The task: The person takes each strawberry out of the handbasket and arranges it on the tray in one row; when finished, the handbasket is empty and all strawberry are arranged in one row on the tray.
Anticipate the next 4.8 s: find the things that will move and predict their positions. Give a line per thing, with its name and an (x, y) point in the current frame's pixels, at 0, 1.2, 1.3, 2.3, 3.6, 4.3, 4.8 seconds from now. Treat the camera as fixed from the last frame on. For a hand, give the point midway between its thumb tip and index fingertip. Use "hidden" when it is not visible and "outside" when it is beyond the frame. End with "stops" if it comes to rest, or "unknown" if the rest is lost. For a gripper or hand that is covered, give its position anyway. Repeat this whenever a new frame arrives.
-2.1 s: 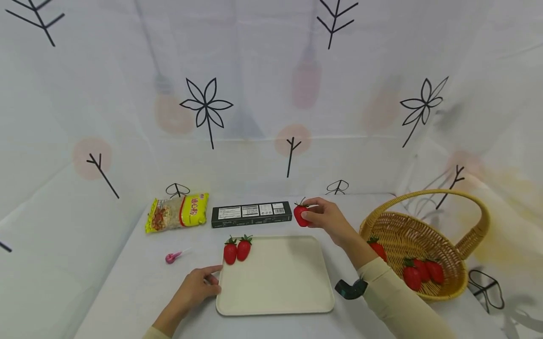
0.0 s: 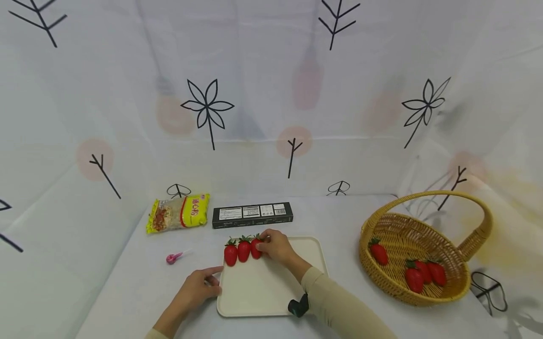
right hand: (266, 244) (327, 237) (335, 236) (413, 223) (394, 229) (386, 241) (384, 248)

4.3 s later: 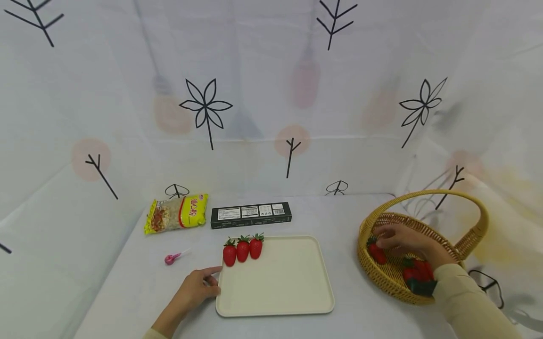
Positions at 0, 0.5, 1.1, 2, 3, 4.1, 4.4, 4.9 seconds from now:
red strawberry: (377, 252) (377, 254) (375, 254) (375, 256) (390, 229) (373, 236) (342, 226) (314, 217)
right hand: (384, 241) (382, 247) (380, 250) (373, 251) (400, 223) (383, 229) (351, 221) (321, 212)

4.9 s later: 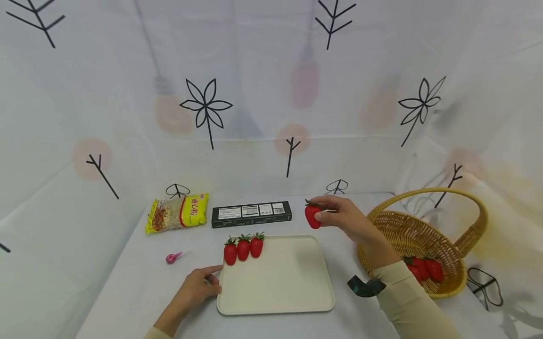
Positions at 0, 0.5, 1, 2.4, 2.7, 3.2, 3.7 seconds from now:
red strawberry: (313, 216) (293, 220) (280, 232) (269, 244) stops
right hand: (321, 211) (299, 216) (285, 228) (277, 237) (283, 233) (319, 232) (365, 224)

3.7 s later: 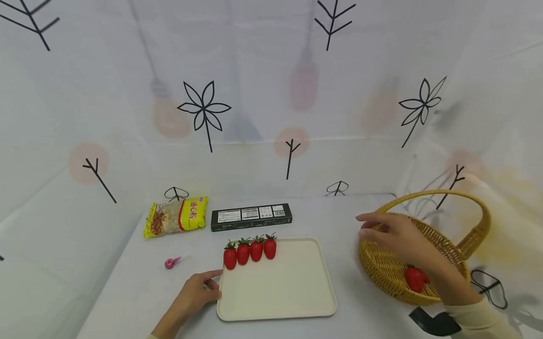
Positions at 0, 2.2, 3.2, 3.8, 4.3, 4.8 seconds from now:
red strawberry: (437, 272) (437, 272) (403, 255) (396, 250) (394, 244) (400, 229)
right hand: (367, 227) (418, 241) (409, 247) (404, 250) (403, 244) (409, 224)

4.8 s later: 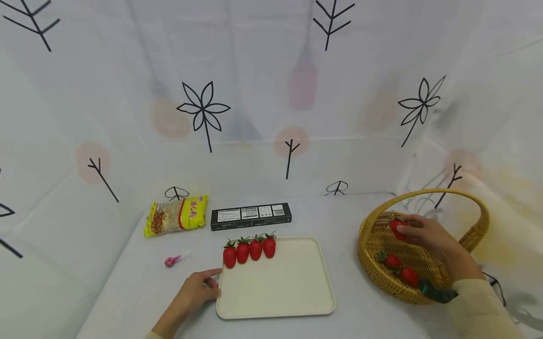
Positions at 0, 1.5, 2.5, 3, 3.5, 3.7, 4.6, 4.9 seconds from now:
red strawberry: (399, 229) (344, 216) (290, 239) (282, 245) stops
right hand: (408, 224) (351, 212) (296, 235) (289, 243) (294, 244) (297, 244) (354, 223) (388, 218)

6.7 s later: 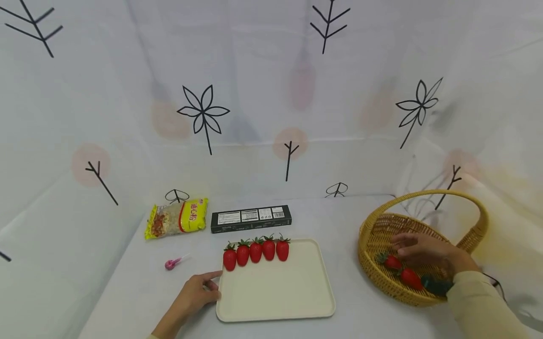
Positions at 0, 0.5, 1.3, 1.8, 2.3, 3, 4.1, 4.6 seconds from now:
red strawberry: (392, 262) (392, 262) (385, 264) (384, 265) (390, 250) (406, 239) (371, 216) (338, 209)
right hand: (404, 248) (400, 255) (390, 261) (389, 263) (396, 248) (414, 232) (381, 211) (345, 204)

